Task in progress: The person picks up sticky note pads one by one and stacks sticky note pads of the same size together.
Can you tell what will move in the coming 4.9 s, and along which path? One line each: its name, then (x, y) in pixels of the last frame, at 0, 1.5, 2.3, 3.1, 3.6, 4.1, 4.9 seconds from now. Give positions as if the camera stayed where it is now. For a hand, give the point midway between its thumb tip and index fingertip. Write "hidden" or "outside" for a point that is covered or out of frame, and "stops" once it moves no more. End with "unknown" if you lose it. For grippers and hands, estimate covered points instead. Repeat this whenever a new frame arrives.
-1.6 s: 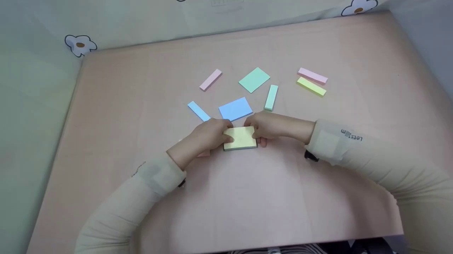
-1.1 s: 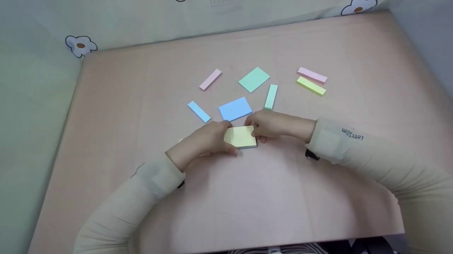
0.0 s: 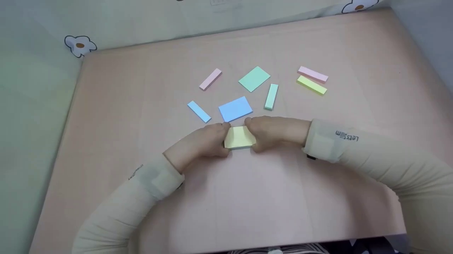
large pink sticky note pad: hidden (194, 148) (194, 148) (193, 147) (196, 140) (208, 130) (241, 135)
left hand: (225, 144) (206, 131) (183, 150) (183, 149) (186, 145) (197, 137) (231, 134)
right hand: (251, 142) (271, 118) (312, 102) (313, 104) (312, 105) (309, 107) (308, 109)

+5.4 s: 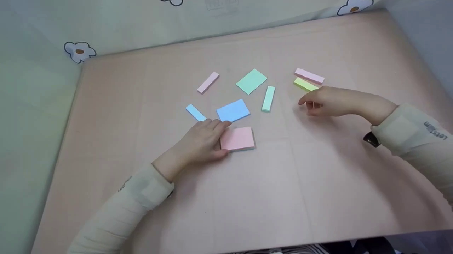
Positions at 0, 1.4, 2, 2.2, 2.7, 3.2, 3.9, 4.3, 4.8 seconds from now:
right hand: (302, 112) (244, 139) (244, 142) (243, 142) (243, 142) (243, 142) (244, 142) (243, 142) (243, 146)

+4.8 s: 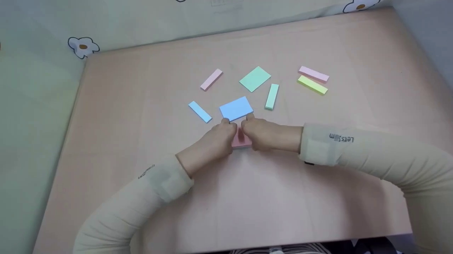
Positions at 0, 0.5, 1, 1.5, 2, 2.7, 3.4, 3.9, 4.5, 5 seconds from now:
left hand: (233, 141) (233, 140) (233, 139) (234, 136) (236, 135) (233, 135) (231, 134) (208, 138) (216, 144) (201, 112)
right hand: (246, 143) (246, 141) (246, 142) (244, 139) (246, 140) (246, 139) (246, 135) (265, 131) (261, 140) (280, 103)

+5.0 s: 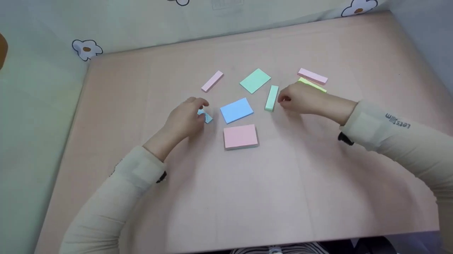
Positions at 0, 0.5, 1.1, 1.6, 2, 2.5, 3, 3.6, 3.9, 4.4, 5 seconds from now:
large blue sticky note pad: (236, 110) (236, 110) (236, 110) (236, 110) (240, 108) (241, 124) (241, 132) stops
left hand: (202, 113) (225, 109) (229, 114) (229, 114) (232, 113) (231, 129) (234, 136) stops
right hand: (279, 104) (303, 79) (307, 84) (307, 85) (307, 86) (304, 89) (304, 91) stops

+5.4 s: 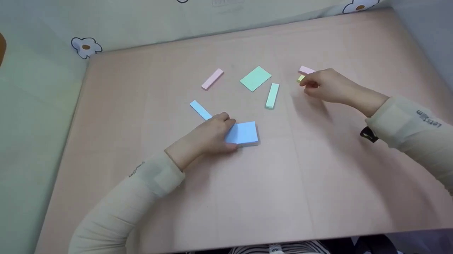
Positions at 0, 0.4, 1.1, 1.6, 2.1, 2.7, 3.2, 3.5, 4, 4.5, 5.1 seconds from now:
right hand: (301, 90) (270, 113) (248, 136) stops

